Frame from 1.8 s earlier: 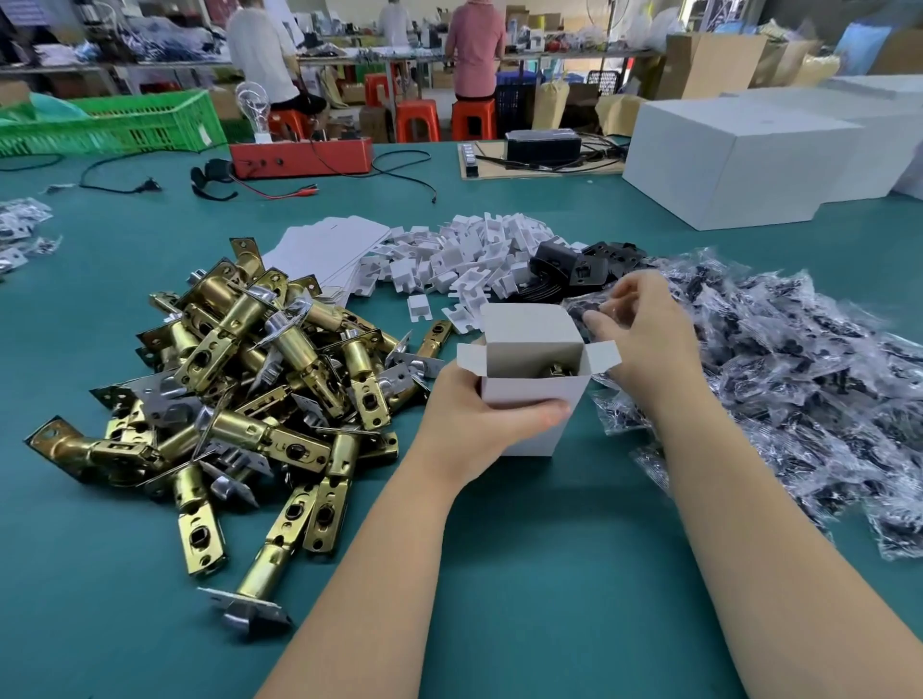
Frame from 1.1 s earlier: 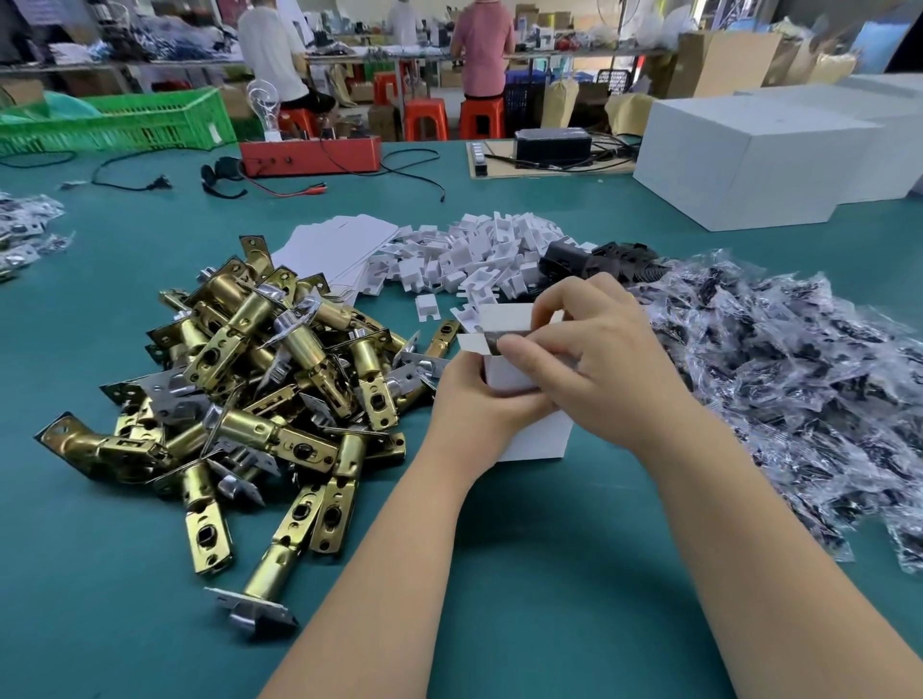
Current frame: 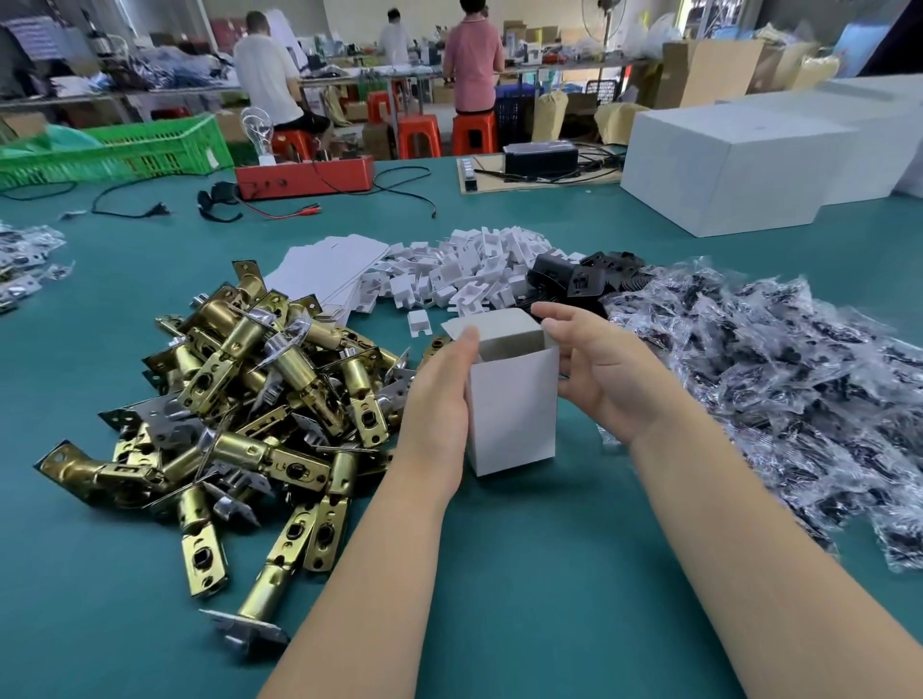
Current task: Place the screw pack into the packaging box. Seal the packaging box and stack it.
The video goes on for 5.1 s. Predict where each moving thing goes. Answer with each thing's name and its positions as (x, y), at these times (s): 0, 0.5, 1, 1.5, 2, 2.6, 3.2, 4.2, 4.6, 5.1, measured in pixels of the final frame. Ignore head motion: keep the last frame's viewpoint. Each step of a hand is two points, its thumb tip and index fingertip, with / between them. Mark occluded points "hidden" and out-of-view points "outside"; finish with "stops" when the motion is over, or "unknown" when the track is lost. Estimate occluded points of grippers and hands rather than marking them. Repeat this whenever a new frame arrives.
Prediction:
white packaging box: (512, 404) hidden (491, 419) (487, 419) (491, 421) (472, 380) (501, 405) (463, 367) (464, 367) (482, 349)
left hand: (477, 323)/(518, 337) (499, 367)/(525, 353) (509, 343)/(503, 320) (497, 340)/(517, 325) (490, 342)/(512, 338) (474, 352)/(447, 322) (520, 426)/(464, 359) (521, 401)/(507, 349) (513, 415)/(510, 359) (391, 276)/(377, 266)
right hand: (541, 327)/(524, 310) (535, 351)/(540, 354) (520, 349)/(510, 339) (521, 333)/(512, 324) (519, 351)/(513, 340) (490, 371)/(530, 327) (527, 432)/(563, 406) (527, 376)/(514, 347) (518, 377)/(520, 346) (519, 381)/(529, 347)

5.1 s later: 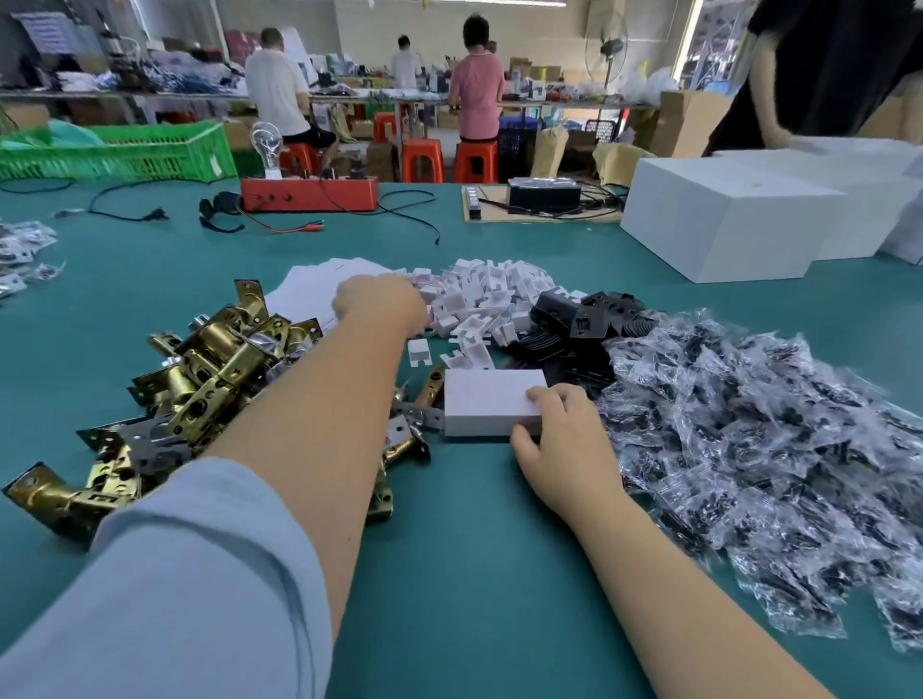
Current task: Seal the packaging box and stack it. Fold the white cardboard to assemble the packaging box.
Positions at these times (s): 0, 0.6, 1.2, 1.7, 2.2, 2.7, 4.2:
white packaging box: (326, 285) (345, 280) (452, 263) (540, 409) (477, 396) (499, 409) (515, 454)
left hand: (395, 305)/(381, 293) (346, 312)/(353, 300) (424, 264)/(438, 278) (525, 441)/(499, 359) (509, 388)/(550, 394) (470, 363)/(539, 391) (509, 393)/(502, 433)
right hand: (519, 421)/(530, 386) (515, 417)/(527, 383) (526, 384)/(540, 356) (577, 402)/(565, 387) (506, 441)/(488, 413) (484, 465)/(510, 384) (563, 388)/(537, 427)

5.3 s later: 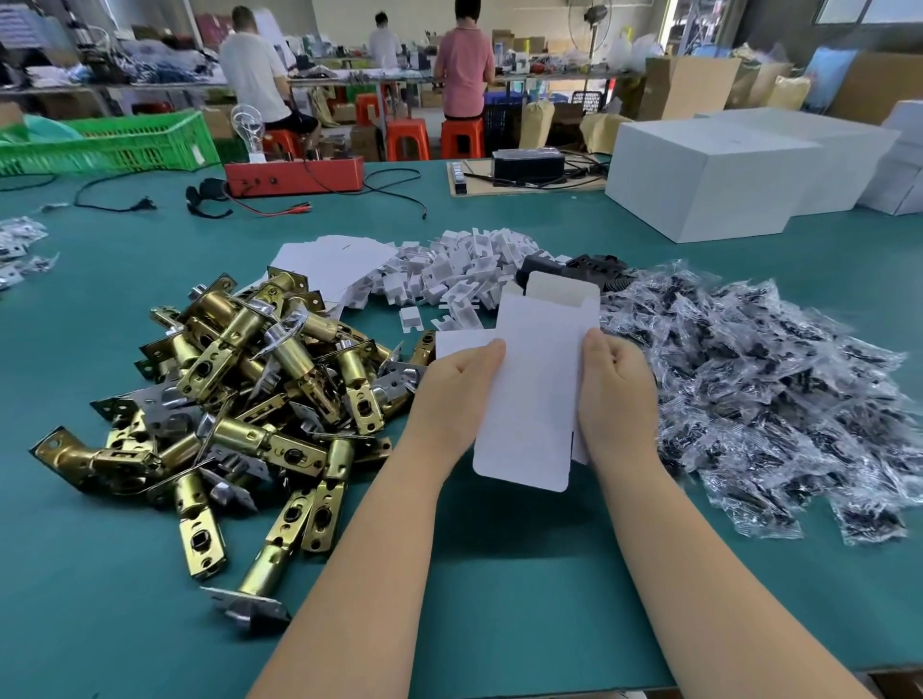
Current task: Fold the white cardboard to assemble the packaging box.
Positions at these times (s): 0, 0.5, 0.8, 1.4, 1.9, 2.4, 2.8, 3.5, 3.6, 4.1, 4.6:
white packaging box: (535, 382) (519, 403) (523, 428) (567, 469) (568, 474) (516, 319) (528, 337) (521, 345) (517, 347) (522, 341) (507, 353)
left hand: (496, 340)/(516, 378) (482, 332)/(478, 280) (479, 326)/(498, 354) (508, 385)/(529, 379) (508, 361)/(546, 357) (438, 324)/(415, 288) (441, 317)/(439, 290) (428, 316)/(426, 288) (423, 308)/(433, 289) (465, 342)/(444, 323) (464, 361)/(473, 368)
right hand: (591, 327)/(573, 353) (537, 362)/(537, 294) (522, 360)/(522, 338) (530, 377)/(510, 364) (514, 391)/(538, 387) (600, 310)/(555, 308) (568, 337)/(568, 332) (550, 347)/(537, 338) (543, 351)/(533, 346) (576, 317)/(543, 331) (560, 340)/(550, 306)

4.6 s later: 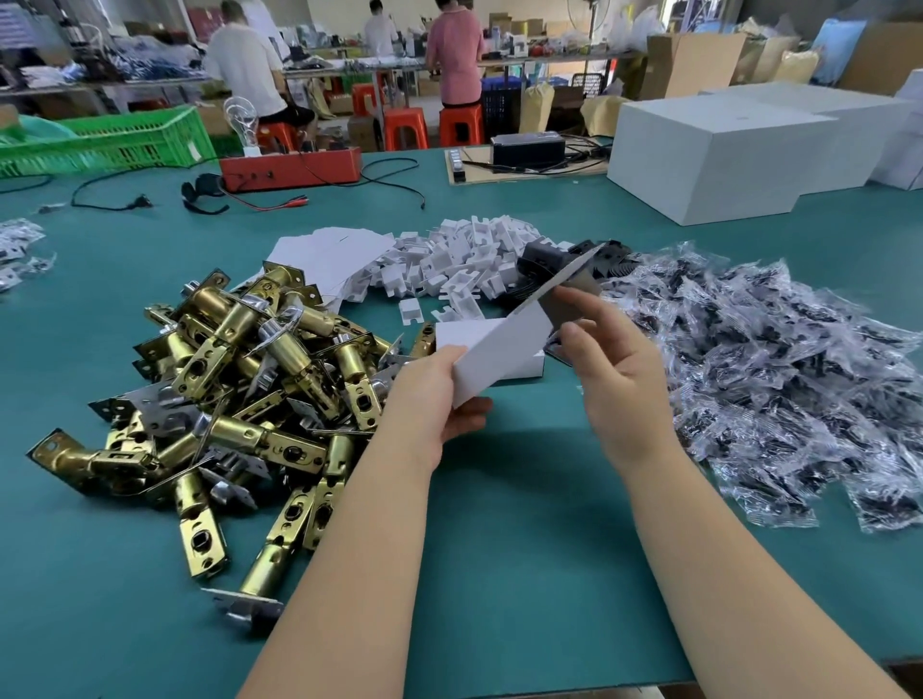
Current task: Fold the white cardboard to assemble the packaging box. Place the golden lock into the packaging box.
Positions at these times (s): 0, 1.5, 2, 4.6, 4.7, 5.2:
white packaging box: (508, 343) (512, 385) (509, 387) (504, 391) (506, 377) (509, 374)
golden lock latch: (356, 382) (356, 382) (356, 382) (402, 267) (444, 226) (514, 290)
left hand: (465, 353)/(474, 359) (466, 333)/(511, 332) (475, 336)/(483, 266) (490, 347)/(486, 327) (500, 360)/(489, 338) (497, 362)/(482, 343)
right hand: (562, 328)/(551, 293) (566, 339)/(555, 308) (550, 330)/(534, 306) (397, 223)/(435, 257) (452, 169)/(479, 222) (504, 253)/(548, 275)

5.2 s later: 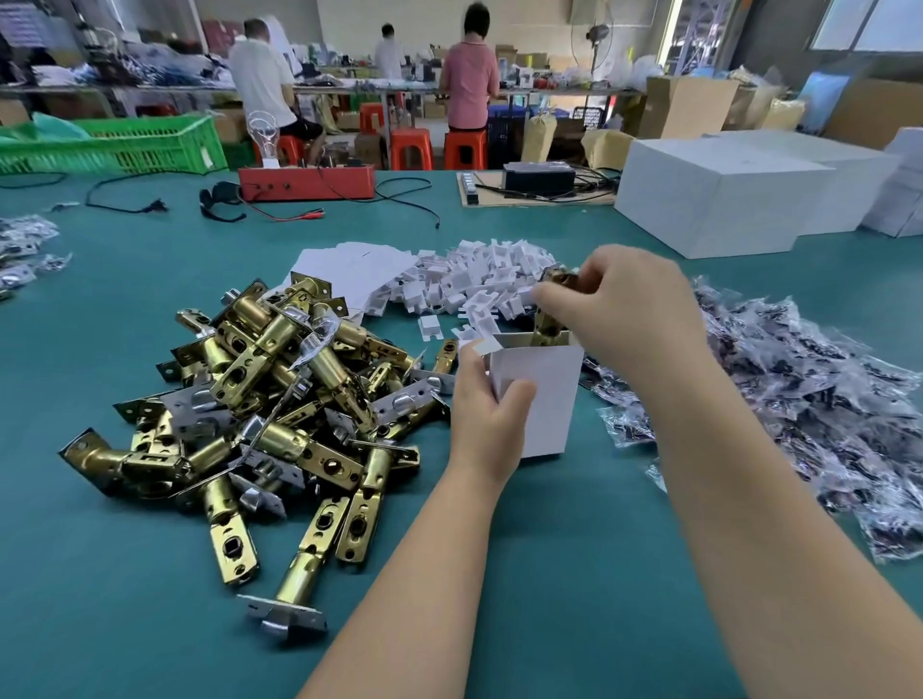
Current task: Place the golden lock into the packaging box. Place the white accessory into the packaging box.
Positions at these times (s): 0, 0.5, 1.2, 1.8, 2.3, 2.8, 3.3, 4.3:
white plastic accessory: hidden hidden hidden (496, 286) (550, 321) (545, 341) hidden hidden
left hand: (529, 382)/(510, 363) (510, 401)/(513, 370) (502, 349)/(510, 350) (503, 350)/(515, 353) (502, 350)/(504, 365) (504, 348)/(500, 352) (503, 348)/(498, 344) (500, 346)/(503, 353)
right hand: (542, 279)/(583, 302) (589, 293)/(575, 322) (487, 316)/(500, 332) (502, 288)/(505, 272) (542, 309)/(553, 308) (547, 339)/(563, 348) (539, 306)/(527, 349) (542, 318)/(539, 302)

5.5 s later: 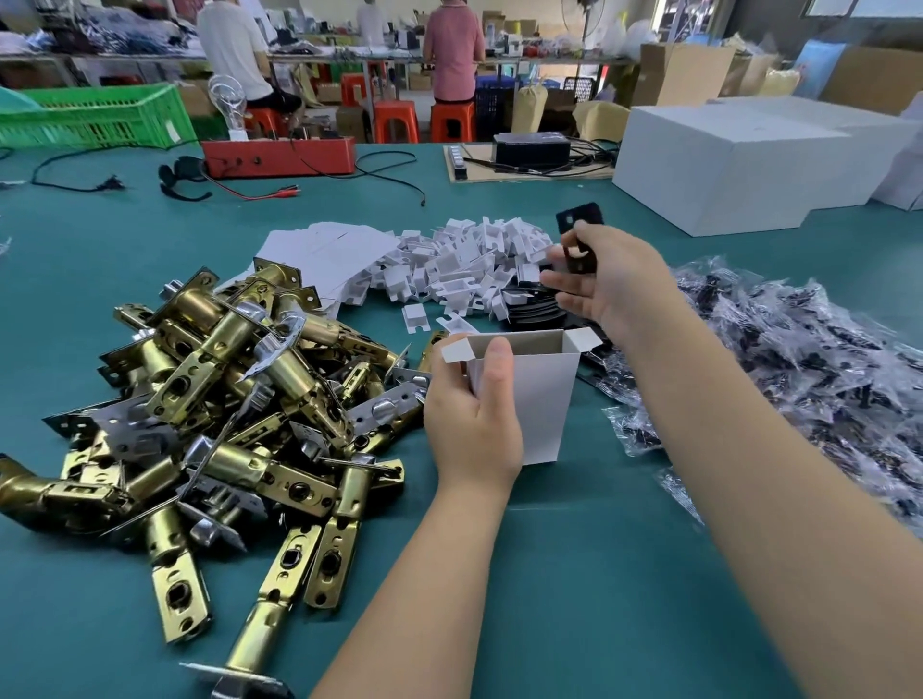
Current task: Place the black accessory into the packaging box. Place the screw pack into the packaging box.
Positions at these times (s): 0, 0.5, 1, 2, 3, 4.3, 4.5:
white packaging box: (531, 398) (530, 399) (524, 397) (556, 379) (519, 372) (585, 421) (583, 420)
golden lock latch: hidden hidden hidden hidden (527, 361) (578, 441) (573, 439)
black strike plate: (580, 236) (615, 313) (605, 313) (575, 318) hidden hidden hidden
left hand: (495, 344)/(496, 349) (497, 344)/(496, 352) (488, 323)/(492, 356) (611, 391)/(509, 325) (584, 376)/(479, 337) (628, 464)/(578, 348) (623, 464)/(568, 344)
right hand: (574, 224)/(559, 240) (617, 323)/(602, 316) (630, 326)/(605, 299) (585, 304)/(590, 270) (628, 384)/(608, 355) (619, 381)/(615, 385) (621, 380)/(616, 384)

